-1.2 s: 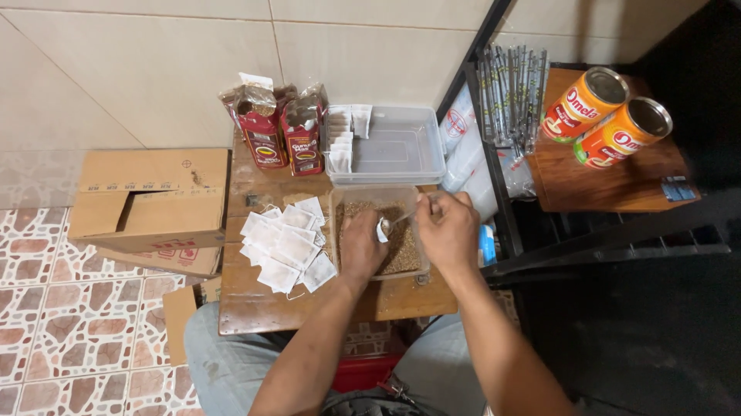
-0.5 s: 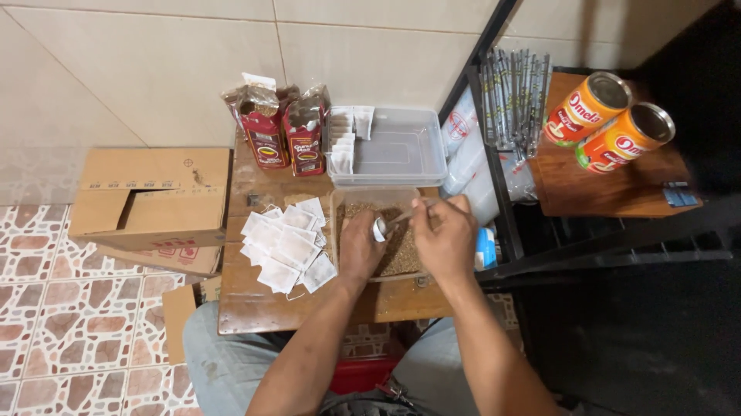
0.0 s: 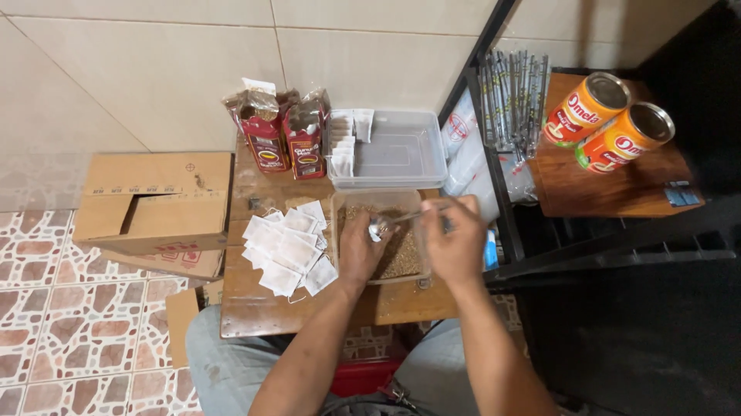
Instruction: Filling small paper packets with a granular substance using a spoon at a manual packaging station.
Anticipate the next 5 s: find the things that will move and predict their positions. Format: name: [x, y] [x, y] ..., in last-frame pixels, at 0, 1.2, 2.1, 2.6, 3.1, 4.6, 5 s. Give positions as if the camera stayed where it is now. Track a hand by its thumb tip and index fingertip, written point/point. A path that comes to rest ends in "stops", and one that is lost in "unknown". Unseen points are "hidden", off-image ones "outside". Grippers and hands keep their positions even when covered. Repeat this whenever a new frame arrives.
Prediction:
metal spoon: [413, 215] [438, 223] [412, 216] [408, 218] [436, 216] [416, 216] [422, 237]
left hand: [402, 229]/[384, 219] [384, 232]/[374, 214] [404, 238]/[389, 214] [404, 234]/[387, 208] [385, 230]/[366, 202] [387, 238]/[377, 201] [379, 227]/[359, 197]
right hand: [428, 208]/[424, 222] [459, 214]/[446, 231] [423, 208]/[419, 218] [421, 208]/[416, 224] [468, 217]/[456, 229] [445, 202]/[434, 212] [443, 229]/[435, 242]

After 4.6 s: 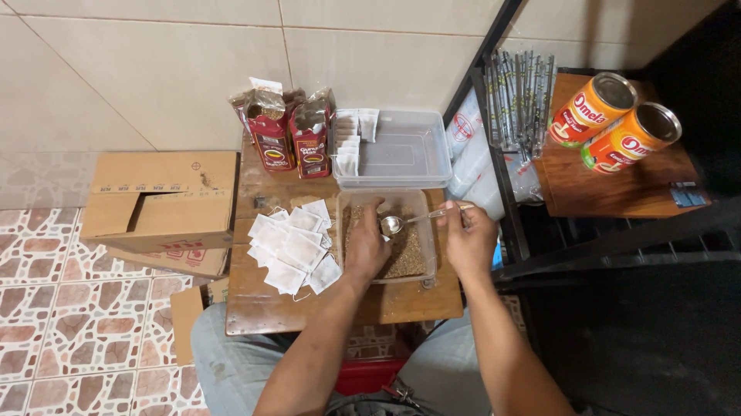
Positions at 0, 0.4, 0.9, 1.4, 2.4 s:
metal spoon: [421, 217] [427, 239] [411, 241] [392, 242] [392, 242]
left hand: [392, 240]/[382, 203] [384, 229]/[365, 199] [388, 230]/[373, 198] [382, 237]/[378, 204] [384, 220]/[385, 219]
right hand: [451, 204]/[440, 214] [448, 231]/[440, 244] [387, 244]/[392, 235] [406, 227]/[406, 225] [403, 221]/[404, 217]

